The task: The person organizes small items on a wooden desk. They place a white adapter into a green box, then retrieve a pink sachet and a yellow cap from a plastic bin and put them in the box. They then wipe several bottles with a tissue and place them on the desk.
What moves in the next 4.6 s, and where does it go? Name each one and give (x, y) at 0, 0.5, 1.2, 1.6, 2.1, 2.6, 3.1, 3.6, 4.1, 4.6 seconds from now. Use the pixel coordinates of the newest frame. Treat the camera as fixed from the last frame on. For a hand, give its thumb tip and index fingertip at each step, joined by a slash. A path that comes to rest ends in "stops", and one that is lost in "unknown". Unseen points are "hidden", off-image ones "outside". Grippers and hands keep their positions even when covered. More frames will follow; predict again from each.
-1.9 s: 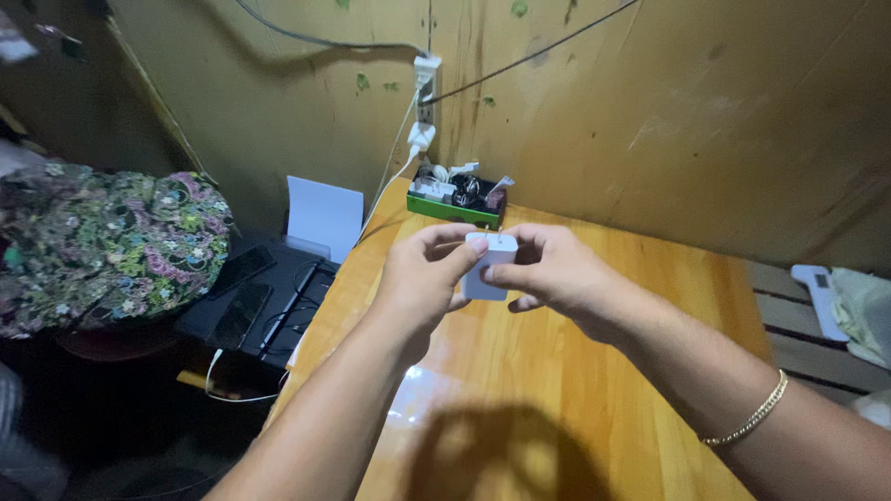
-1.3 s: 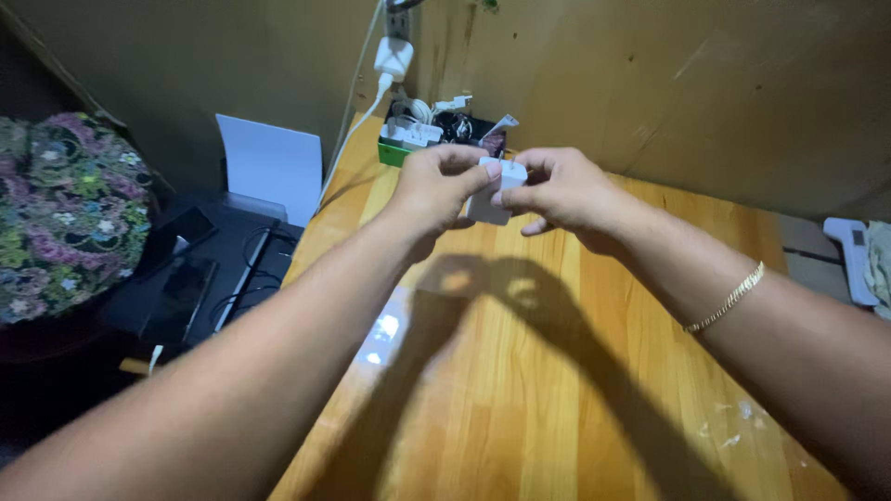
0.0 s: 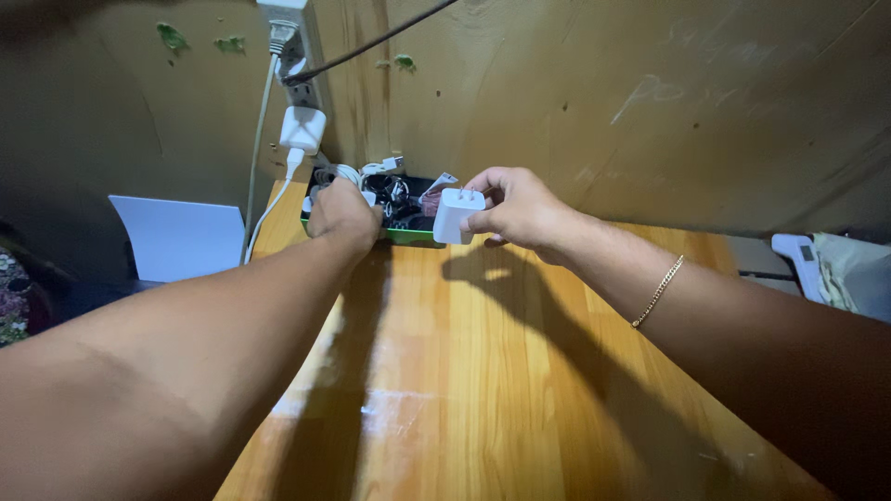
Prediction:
white power adapter: (457, 216) (475, 202) (418, 174) (385, 198) (383, 207) stops
left hand: (382, 213)/(354, 200) (437, 207)/(430, 217) (399, 212)/(390, 208) (368, 221)/(363, 211) (374, 224)/(365, 211) (380, 219)/(367, 206) (410, 251)/(396, 234) (485, 324)/(465, 289) (670, 422)/(630, 368) outside
right hand: (466, 227)/(465, 202) (483, 215)/(485, 191) (429, 184)/(427, 164) (398, 208)/(398, 182) (407, 215)/(405, 200) (410, 201)/(406, 188) (451, 235)/(444, 219) (542, 329)/(529, 295) (734, 460)/(700, 396) outside

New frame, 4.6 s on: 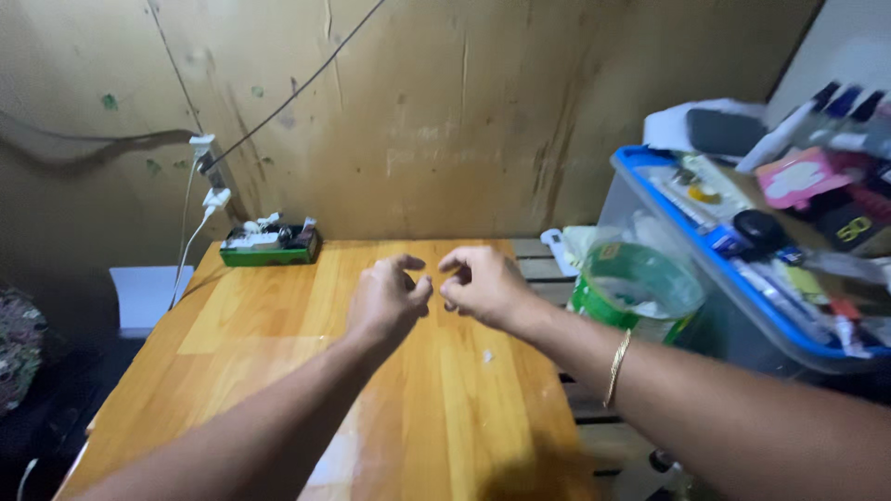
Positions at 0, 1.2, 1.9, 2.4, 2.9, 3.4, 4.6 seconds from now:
left hand: (429, 280)/(418, 267) (610, 287)/(604, 287) (738, 213)/(725, 192) (715, 218)/(698, 205) (724, 219)/(699, 203) (727, 219)/(714, 218) (725, 193)/(704, 189)
right hand: (446, 287)/(442, 271) (664, 318)/(665, 311) (812, 228)/(816, 216) (785, 218)/(796, 201) (773, 217)/(783, 196) (761, 218)/(773, 197) (830, 191)/(833, 189)

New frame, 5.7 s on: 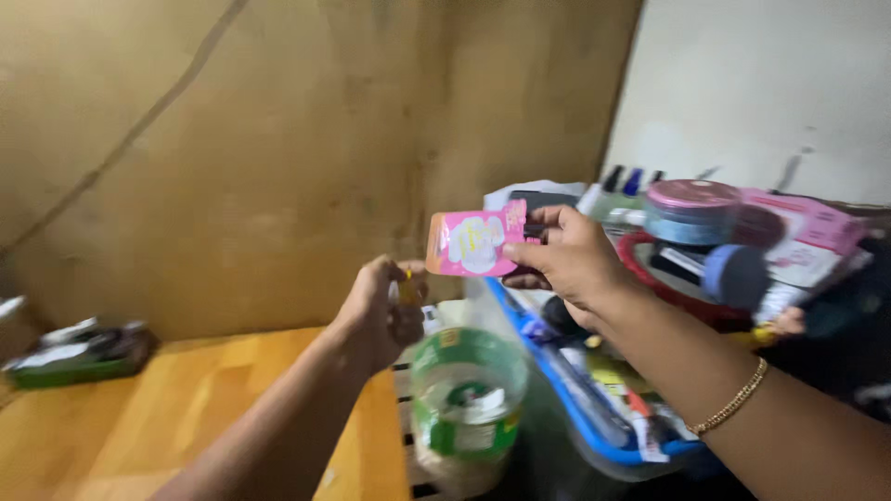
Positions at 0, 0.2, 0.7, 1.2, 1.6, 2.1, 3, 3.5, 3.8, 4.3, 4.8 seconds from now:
pink sachet: (476, 242) (400, 267) (215, 363) (115, 413) (106, 416) (13, 418) (25, 344) (122, 290) (134, 302) (134, 310) (120, 317)
yellow cap: (408, 284) (326, 328) (37, 458) outside outside outside outside outside (17, 371) (25, 382) (29, 386)
left hand: (402, 273)/(414, 274) (323, 286)/(336, 315) (93, 456)/(128, 434) outside outside outside outside (31, 354)/(35, 365) (45, 360)/(47, 374) (54, 369)/(54, 381) (56, 374)/(58, 387)
right hand: (512, 247)/(521, 225) (428, 271)/(428, 263) (237, 343)/(232, 355) (91, 425)/(116, 406) (93, 409)/(111, 393) (25, 400)/(38, 391) (36, 320)/(41, 318) (124, 281)/(127, 271) (138, 294)/(142, 286) (138, 299)/(139, 295) (129, 307)/(133, 305)

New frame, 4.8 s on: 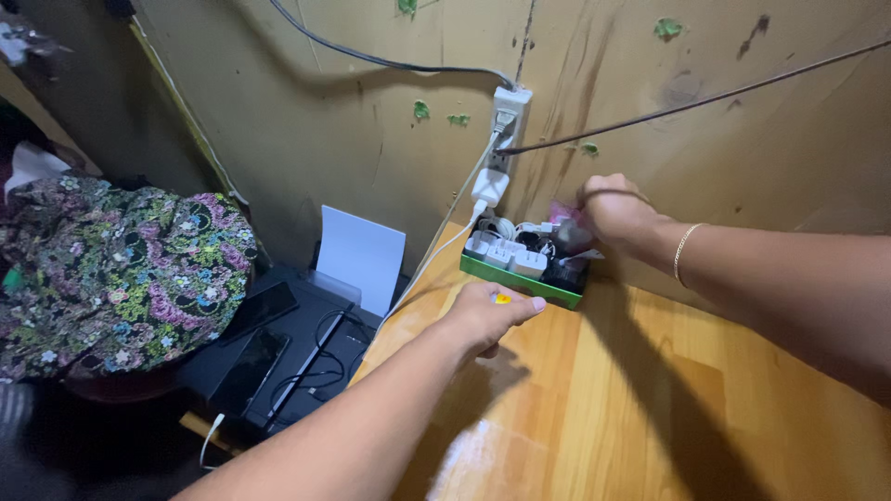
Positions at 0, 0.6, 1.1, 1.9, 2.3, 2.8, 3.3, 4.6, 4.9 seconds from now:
yellow cap: (501, 298) (510, 271) (536, 270) (572, 268) stops
small clear tube: hidden hidden (532, 265) (523, 257) (519, 254) (552, 263) (586, 225) (574, 241) hidden
left hand: (542, 305)/(522, 311) (545, 286)/(535, 277) (564, 297)/(531, 255) (523, 243)/(525, 278) (535, 258)/(536, 259) (560, 290)/(540, 233) (560, 305)/(514, 246) (555, 324)/(519, 276) (555, 322)/(532, 288)
right hand: (586, 222)/(585, 218) (576, 227)/(584, 223) (557, 268)/(559, 275) (587, 278)/(586, 266) (592, 269)/(575, 254) (562, 274)/(548, 261) (590, 231)/(595, 218) (584, 242)/(584, 234) (585, 275)/(585, 264)

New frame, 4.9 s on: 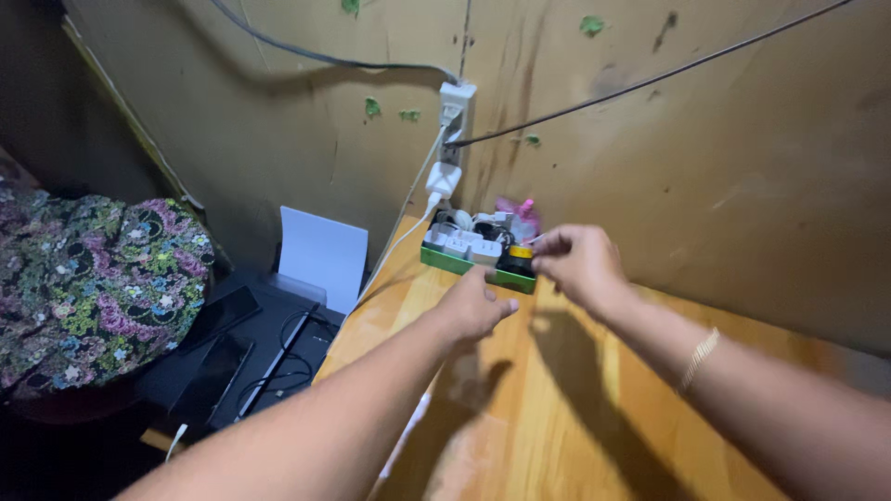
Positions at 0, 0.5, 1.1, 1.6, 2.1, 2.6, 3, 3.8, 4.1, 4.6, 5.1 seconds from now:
left hand: (514, 309)/(493, 279) (535, 268)/(580, 283) (706, 401)/(679, 384) outside outside outside outside outside outside outside unknown
right hand: (536, 262)/(536, 252) (607, 351)/(563, 292) outside/(716, 350) outside unknown

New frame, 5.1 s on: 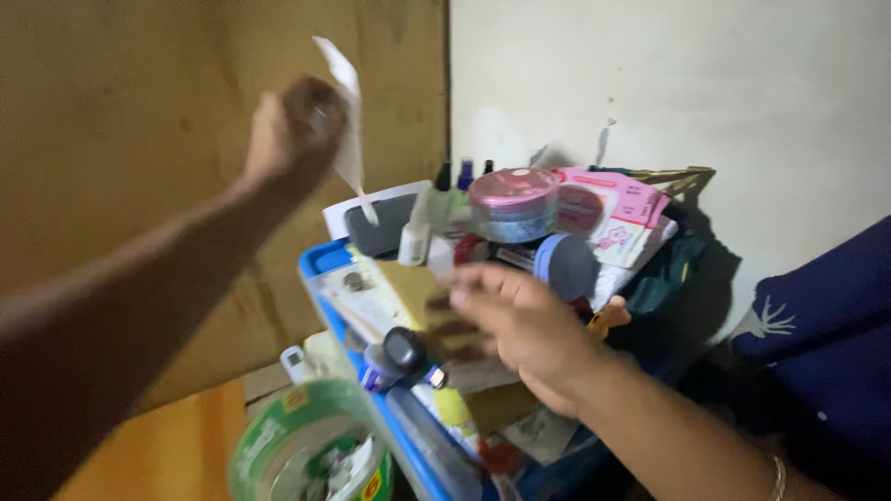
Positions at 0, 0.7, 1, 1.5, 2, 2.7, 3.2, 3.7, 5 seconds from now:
white tissue: (345, 125) outside outside outside (249, 477) outside (211, 488) (303, 467) (443, 369)
left hand: (338, 111)/(334, 106) outside outside outside outside outside outside outside outside
right hand: (453, 294)/(431, 291) outside/(454, 483) outside outside (273, 466)/(274, 470) (227, 472)/(211, 477) outside/(228, 477) outside (442, 398)/(424, 364)

